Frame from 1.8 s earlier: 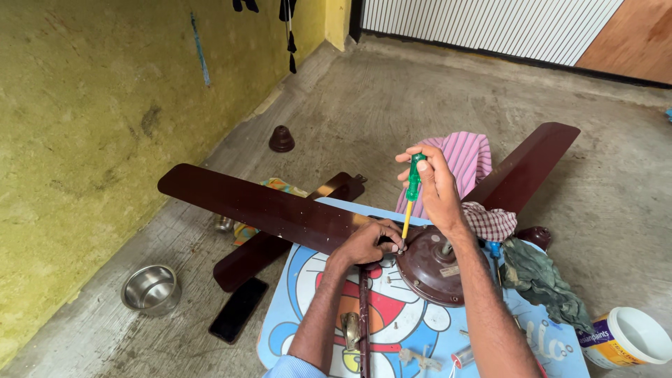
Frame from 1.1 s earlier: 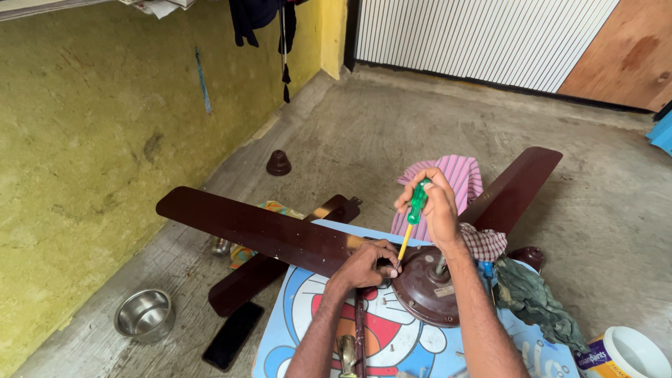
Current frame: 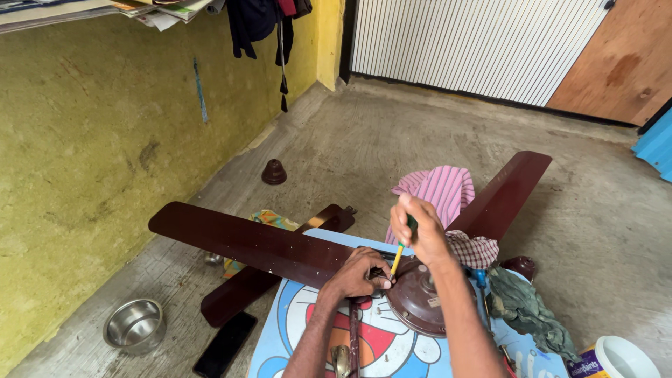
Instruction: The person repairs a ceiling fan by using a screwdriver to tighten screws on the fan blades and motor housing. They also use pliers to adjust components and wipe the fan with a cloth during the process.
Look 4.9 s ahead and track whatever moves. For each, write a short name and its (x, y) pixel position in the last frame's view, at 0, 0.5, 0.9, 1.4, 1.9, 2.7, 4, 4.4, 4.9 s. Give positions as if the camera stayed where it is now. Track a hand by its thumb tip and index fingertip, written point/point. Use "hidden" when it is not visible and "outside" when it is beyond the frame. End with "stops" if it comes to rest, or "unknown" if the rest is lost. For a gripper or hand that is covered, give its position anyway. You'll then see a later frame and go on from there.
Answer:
left hand: (390, 290)/(390, 280) (388, 289)/(389, 278) (389, 290)/(388, 279) (390, 290)/(389, 279) (388, 305)/(386, 277) (377, 293)/(388, 279) (384, 293)/(396, 281) stops
right hand: (408, 199)/(408, 223) (419, 183)/(409, 209) (399, 184)/(406, 207) (394, 197)/(406, 220) (407, 193)/(417, 216) (404, 195)/(410, 220) (422, 185)/(422, 209) (405, 196)/(414, 216) (409, 192)/(415, 213)

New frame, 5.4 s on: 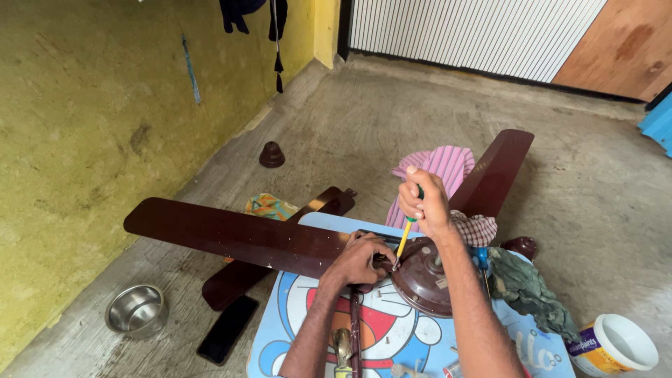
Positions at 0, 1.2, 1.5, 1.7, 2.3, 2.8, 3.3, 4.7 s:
green and yellow screwdriver: (410, 223) (405, 232) (407, 236) (407, 234) (413, 230) (413, 236) (421, 233) (509, 276)
maroon ceiling fan: (430, 277) (441, 277) (444, 275) (439, 275) (443, 271) (447, 269) (444, 268) (441, 272)
left hand: (384, 277)/(393, 267) (395, 283)/(394, 267) (398, 282)/(396, 270) (400, 282)/(398, 271) (401, 281)/(398, 270) (402, 280)/(399, 269) (405, 279)/(402, 268) (398, 270)/(393, 262)
right hand: (413, 169)/(419, 193) (406, 175)/(406, 201) (411, 173)/(406, 198) (402, 183)/(414, 207) (415, 179)/(421, 202) (417, 180)/(416, 201) (434, 173)/(431, 195) (436, 254)/(444, 252)

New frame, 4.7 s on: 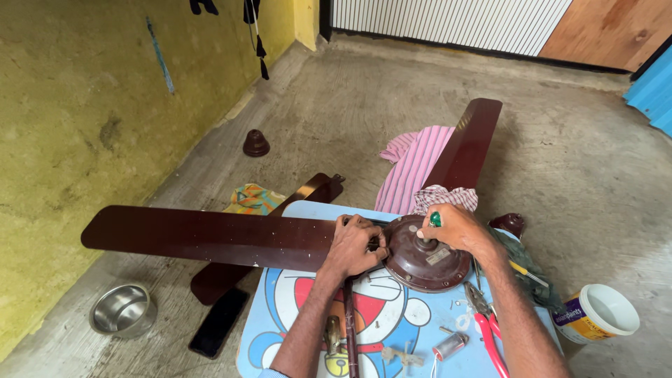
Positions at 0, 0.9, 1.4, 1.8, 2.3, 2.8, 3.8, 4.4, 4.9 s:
green and yellow screwdriver: (494, 254) (494, 236) (493, 234) (524, 265) (527, 292) (505, 274) (520, 293) (514, 272) (506, 302)
checkered cloth: (446, 198) (431, 205) (418, 207) (454, 223) (457, 244) (456, 246) (453, 245) (448, 226) (467, 292)
left hand: (384, 254)/(378, 246) (382, 250)/(381, 244) (386, 250)/(382, 244) (387, 253)/(387, 239) (387, 252)/(388, 240) (404, 268)/(391, 229) (431, 292)/(424, 232) (428, 287)/(420, 228) (425, 290)/(422, 230)
right hand: (421, 235)/(430, 233) (430, 218)/(436, 200) (434, 218)/(436, 210) (459, 248)/(462, 239) (452, 277)/(459, 272) (449, 251)/(451, 236) (464, 289)/(449, 265) (464, 266)/(444, 237) (480, 304)/(462, 291)

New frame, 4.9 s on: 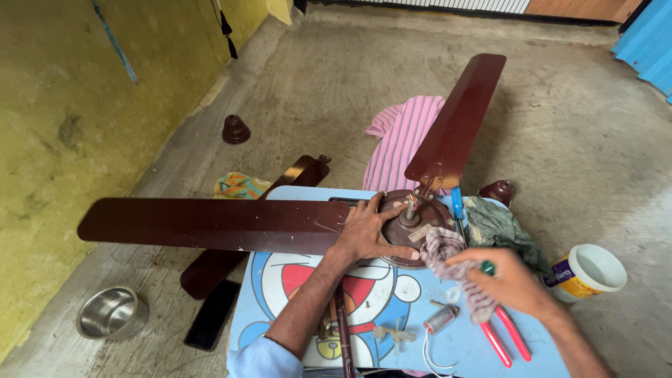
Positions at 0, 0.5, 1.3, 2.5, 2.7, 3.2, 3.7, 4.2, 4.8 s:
green and yellow screwdriver: (494, 271) (522, 257) (418, 178) hidden (468, 197) (457, 219) (434, 209) (480, 232) (510, 247)
maroon ceiling fan: (414, 229) (411, 227) (412, 226) (409, 226) (409, 226) (407, 224) (405, 228) (398, 229) (398, 227)
checkered cloth: (454, 265) (488, 221) (435, 205) (392, 206) (329, 240) (281, 266) (279, 260) stops
left hand: (412, 266)/(407, 206) (407, 264)/(404, 203) (393, 254)/(380, 181) (400, 220)/(388, 163) (329, 232)/(332, 203) (302, 253)/(284, 233) (259, 205)/(239, 197) (284, 194)/(252, 185) (339, 195)/(345, 194)
right hand: (468, 275)/(449, 264) (509, 208)/(501, 196) (403, 185)/(404, 178) (385, 185)/(384, 178) (419, 169)/(422, 155) (413, 208)/(406, 204) (404, 213)/(404, 207) (398, 215)/(397, 206) (467, 208)/(474, 228)

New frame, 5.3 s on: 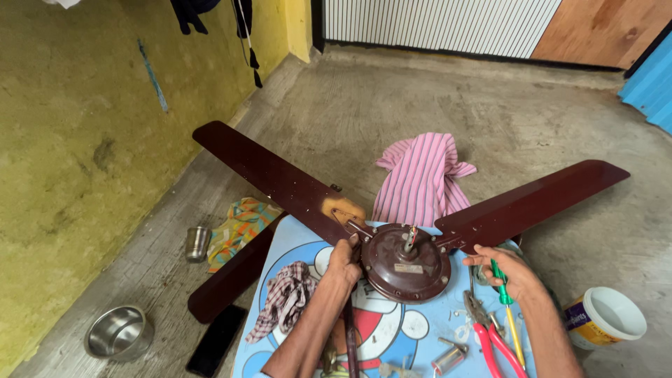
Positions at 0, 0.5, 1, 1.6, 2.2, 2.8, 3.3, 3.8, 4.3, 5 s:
green and yellow screwdriver: (506, 300) (547, 279) (540, 305) (503, 300) (513, 343) stops
maroon ceiling fan: (406, 262) (422, 214) (419, 231) (402, 244) (402, 241) (407, 245) (416, 262) stops
small metal screw: hidden hidden hidden hidden hidden hidden hidden (476, 289) (422, 271) (411, 262)
left hand: (356, 236)/(362, 234) (374, 182)/(379, 182) (377, 194)/(381, 195) (372, 216)/(372, 211) (369, 218)/(370, 210) (369, 224)/(374, 220) (374, 241)/(378, 236) (365, 237)/(369, 238) (410, 268)/(412, 257) (404, 262)/(411, 259)
right hand: (478, 246)/(476, 254) (536, 211)/(526, 219) (518, 239)/(509, 247) (477, 248)/(474, 257) (455, 267)/(453, 257) (464, 250)/(462, 255) (467, 265)/(466, 267) (480, 295)/(478, 286) (435, 282)/(435, 266) (448, 267)/(452, 265)

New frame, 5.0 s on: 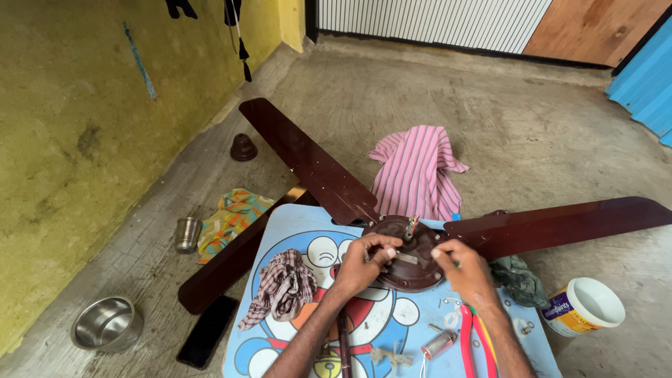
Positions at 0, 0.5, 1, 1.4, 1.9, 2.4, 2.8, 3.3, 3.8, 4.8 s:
small metal screw: (399, 249) (383, 246) (384, 246) (383, 250) (387, 252) (386, 251) (383, 250) (379, 248) (385, 249) (387, 252)
small metal washer: hidden hidden hidden (448, 300) (395, 255) (391, 252) (387, 253) (383, 252) (387, 251) (389, 254)
left hand: (393, 250)/(399, 246) (379, 243)/(386, 245) (381, 246)/(387, 244) (382, 251)/(382, 241) (383, 253)/(382, 243) (383, 252)/(385, 245) (380, 249)/(381, 243) (377, 246)/(377, 240) (384, 253)/(385, 242) (384, 256)/(383, 251)
right hand: (435, 254)/(439, 251) (475, 279)/(476, 267) (458, 297)/(455, 290) (450, 303)/(453, 304) (402, 260)/(403, 257) (392, 253)/(393, 251) (389, 257)/(388, 252) (385, 254)/(384, 247) (388, 255)/(388, 246) (390, 258)/(391, 242)

